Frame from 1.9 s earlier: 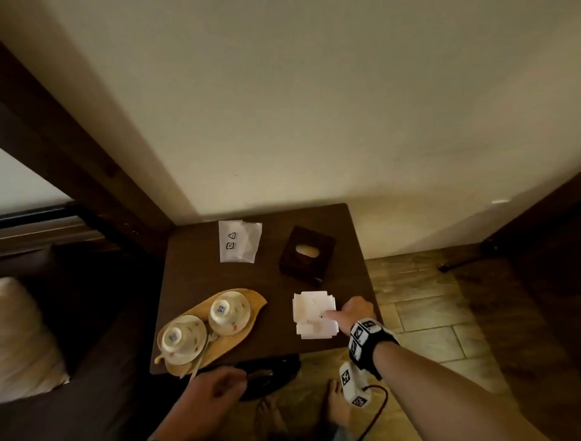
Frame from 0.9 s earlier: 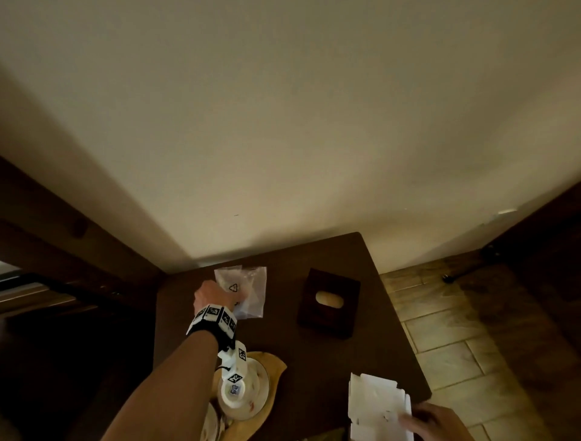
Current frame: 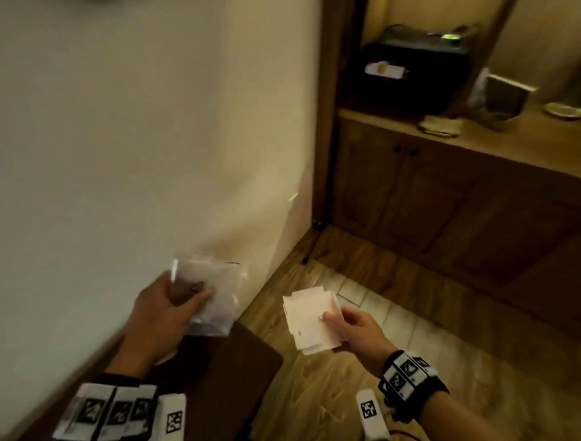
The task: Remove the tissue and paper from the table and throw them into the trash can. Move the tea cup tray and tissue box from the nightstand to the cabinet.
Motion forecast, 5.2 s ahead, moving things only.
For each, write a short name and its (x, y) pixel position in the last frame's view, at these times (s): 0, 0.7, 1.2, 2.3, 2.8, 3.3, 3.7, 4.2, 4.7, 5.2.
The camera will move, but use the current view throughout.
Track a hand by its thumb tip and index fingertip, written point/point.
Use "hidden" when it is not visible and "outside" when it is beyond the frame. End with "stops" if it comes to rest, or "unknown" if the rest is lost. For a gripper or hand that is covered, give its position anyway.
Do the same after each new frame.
white flattened paper box: (313, 319) outside outside hidden outside outside hidden hidden hidden hidden
translucent plastic wrapper: (207, 296) outside outside outside outside hidden hidden hidden hidden hidden
left hand: (225, 294)/(214, 287) outside outside outside outside outside outside outside outside outside
right hand: (333, 314)/(330, 315) outside outside unknown

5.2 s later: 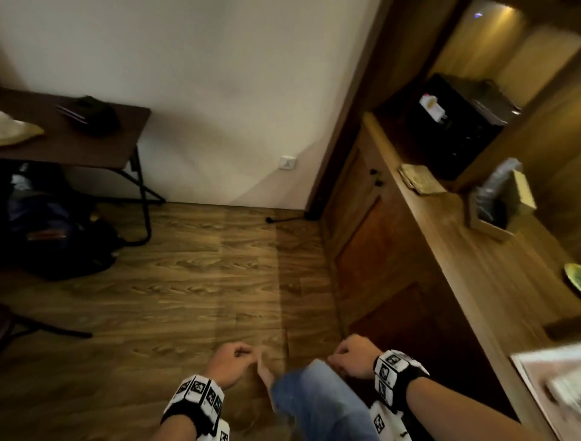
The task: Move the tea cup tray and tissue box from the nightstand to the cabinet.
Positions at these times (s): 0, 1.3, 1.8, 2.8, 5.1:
leaf-shaped tray with tea cups: (13, 132) (13, 132) (13, 132) (13, 132) outside
left hand: (255, 356)/(253, 355) (57, 175)/(59, 182) (70, 96)/(60, 98) (84, 110)/(82, 116) outside
right hand: (326, 356)/(334, 371) (141, 202)/(147, 201) (98, 128)/(103, 136) (84, 95)/(111, 114) (89, 100)/(102, 115)

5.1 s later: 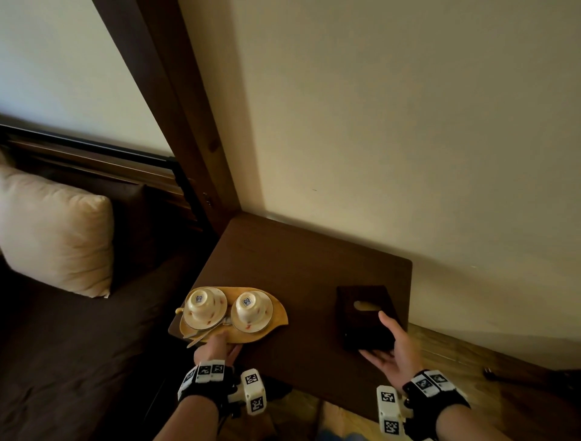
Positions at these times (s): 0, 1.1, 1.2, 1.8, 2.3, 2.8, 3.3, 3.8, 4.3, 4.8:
dark wooden tissue box: (366, 316) (424, 280) (440, 282) outside hidden hidden hidden hidden hidden hidden
leaf-shaped tray with tea cups: (231, 316) (270, 228) (283, 220) (495, 297) outside hidden hidden hidden hidden hidden
left hand: (230, 331)/(231, 332) (259, 240)/(259, 231) (268, 234)/(269, 225) (465, 304)/(468, 285) outside unknown
right hand: (376, 315)/(378, 322) (448, 292)/(442, 293) (461, 294)/(453, 295) outside unknown

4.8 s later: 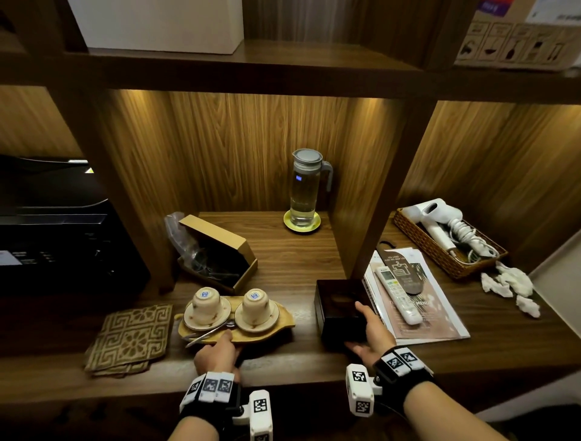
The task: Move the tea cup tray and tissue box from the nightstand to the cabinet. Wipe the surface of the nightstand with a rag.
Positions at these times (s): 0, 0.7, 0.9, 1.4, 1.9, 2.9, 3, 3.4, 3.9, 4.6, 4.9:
brown patterned rag: (130, 339) (130, 339) (130, 339) (137, 337) (135, 333) outside hidden hidden hidden hidden hidden
left hand: (232, 329)/(225, 336) (228, 340)/(232, 352) (230, 344)/(232, 357) (122, 321)/(108, 332) (129, 315)/(115, 319) unknown
right hand: (347, 299)/(352, 308) (353, 311)/(365, 321) (353, 309)/(365, 321) (359, 306)/(371, 324) (314, 346)/(330, 363) unknown

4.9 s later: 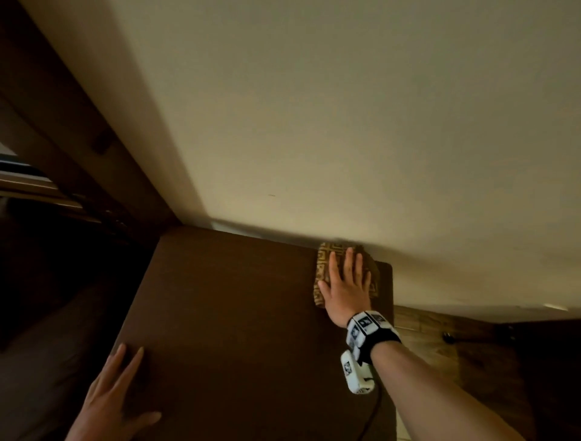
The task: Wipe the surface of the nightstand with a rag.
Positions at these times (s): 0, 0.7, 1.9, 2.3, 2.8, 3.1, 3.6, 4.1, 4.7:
brown patterned rag: (344, 275) (293, 267) (240, 298) (178, 324) (307, 298) (279, 356) (306, 354) (278, 323) (211, 324)
left hand: (165, 412)/(126, 356) (165, 396)/(130, 333) (136, 412)/(110, 365) (137, 420)/(113, 374) (136, 423)/(112, 375) (135, 423)/(112, 374) (134, 427)/(112, 377) (117, 429)/(102, 384) (53, 437)/(51, 404)
right hand: (315, 278)/(328, 251) (267, 279)/(278, 251) (213, 316)/(226, 282) (152, 353)/(153, 313) (273, 311)/(289, 281) (254, 379)/(261, 336) (279, 382)/(286, 339) (249, 339)/(263, 304) (176, 343)/(195, 305)

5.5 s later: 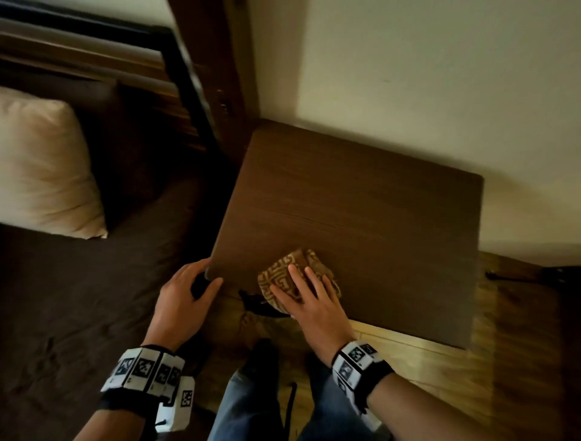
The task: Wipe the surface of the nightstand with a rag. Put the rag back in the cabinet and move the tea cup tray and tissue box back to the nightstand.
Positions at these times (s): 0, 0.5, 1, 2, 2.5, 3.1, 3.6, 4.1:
brown patterned rag: (297, 281) (452, 322) (514, 362) (550, 396) outside outside outside outside
left hand: (219, 280)/(212, 260) (290, 278)/(282, 257) (409, 293)/(403, 264) outside/(574, 378) outside outside outside outside
right hand: (307, 311)/(273, 279) (463, 358)/(439, 310) (520, 352)/(508, 327) outside/(565, 384) outside outside outside outside

